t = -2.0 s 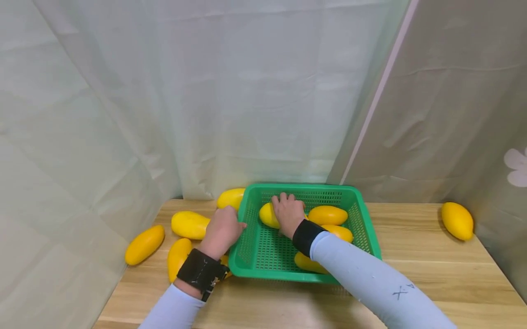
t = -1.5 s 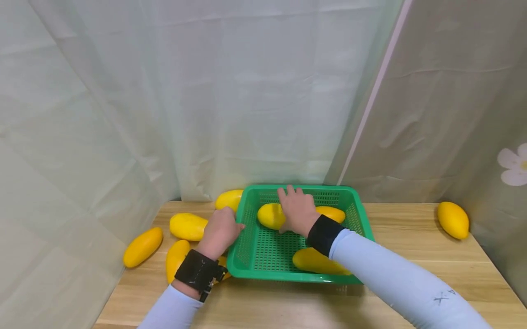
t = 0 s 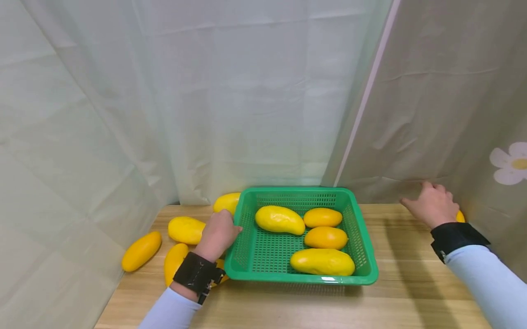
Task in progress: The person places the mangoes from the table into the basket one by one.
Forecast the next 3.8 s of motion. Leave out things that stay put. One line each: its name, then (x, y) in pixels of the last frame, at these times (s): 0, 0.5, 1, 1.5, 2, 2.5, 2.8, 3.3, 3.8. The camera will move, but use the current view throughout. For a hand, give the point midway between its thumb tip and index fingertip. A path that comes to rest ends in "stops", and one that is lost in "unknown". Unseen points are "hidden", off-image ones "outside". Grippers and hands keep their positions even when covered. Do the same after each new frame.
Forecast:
small orange-yellow mango: (458, 217) (458, 217) (444, 214) (440, 214) (440, 215) (439, 215) (433, 213) (415, 204) (389, 196)
right hand: (402, 191) (428, 209) (433, 216) (436, 216) (434, 218) (433, 219) (427, 218) (410, 208) (384, 197)

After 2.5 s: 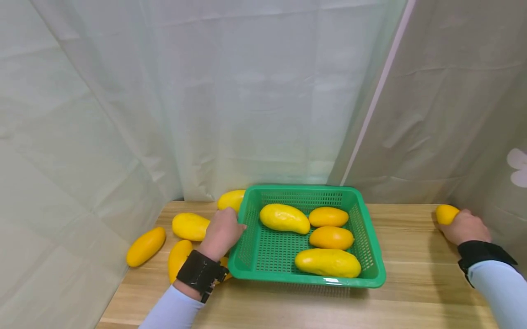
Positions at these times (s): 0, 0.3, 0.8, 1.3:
small orange-yellow mango: (452, 218) (446, 215) (427, 206) (400, 197)
right hand: (444, 221) (437, 220) (419, 209) (393, 197)

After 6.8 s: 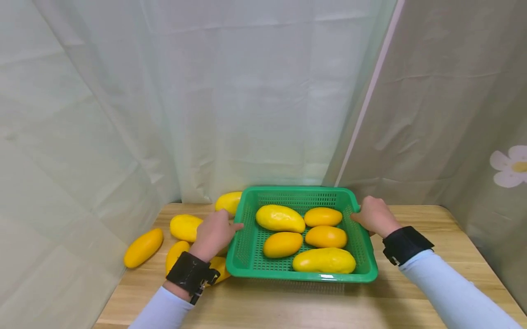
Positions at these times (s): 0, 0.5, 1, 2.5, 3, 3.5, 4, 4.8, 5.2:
small orange-yellow mango: (217, 270) (217, 270) (215, 268) (211, 279) (197, 257) (221, 228) (266, 237) (271, 253) (271, 257)
left hand: (229, 226) (208, 233) (217, 261) (210, 275) (194, 250) (219, 221) (262, 232) (272, 251) (272, 253)

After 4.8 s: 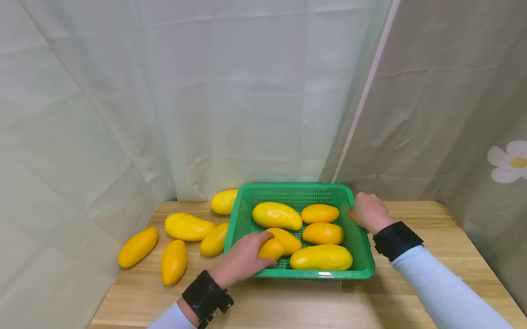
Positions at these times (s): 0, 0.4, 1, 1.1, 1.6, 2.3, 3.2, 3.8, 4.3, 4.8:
small orange-yellow mango: (214, 239) (214, 239) (214, 239) (214, 239) (214, 239) (219, 236) (219, 239) (213, 240) (208, 208) (252, 206)
left hand: (268, 249) (268, 251) (254, 229) (242, 221) (201, 221) (211, 234) (211, 237) (203, 238) (200, 209) (242, 205)

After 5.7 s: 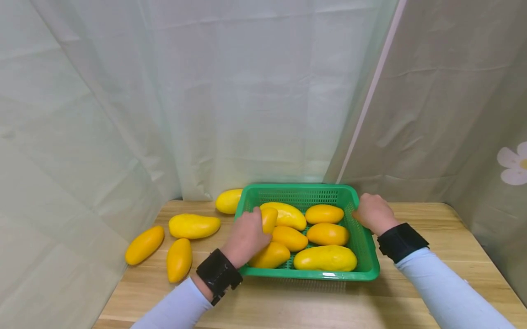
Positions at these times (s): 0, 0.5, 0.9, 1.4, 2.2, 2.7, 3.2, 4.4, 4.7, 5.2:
small orange-yellow mango: (266, 223) (264, 226) (263, 229) (259, 232) stops
small orange-yellow mango: (179, 260) (179, 260) (179, 260) (179, 260) (179, 260) (180, 254) (180, 254) (197, 216) (229, 197) (271, 186)
left hand: (255, 223) (253, 226) (254, 238) (243, 225) (173, 239) (173, 253) (173, 257) (191, 220) (219, 198) (259, 187)

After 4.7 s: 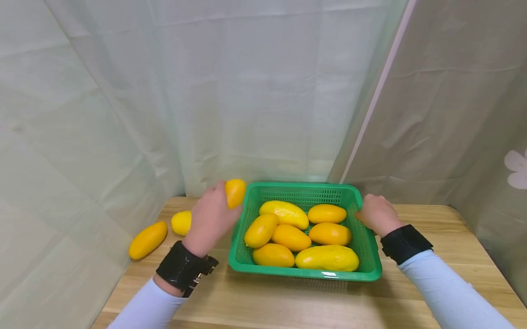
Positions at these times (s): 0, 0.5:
small orange-yellow mango: (233, 196) (275, 185)
left hand: (222, 196) (263, 185)

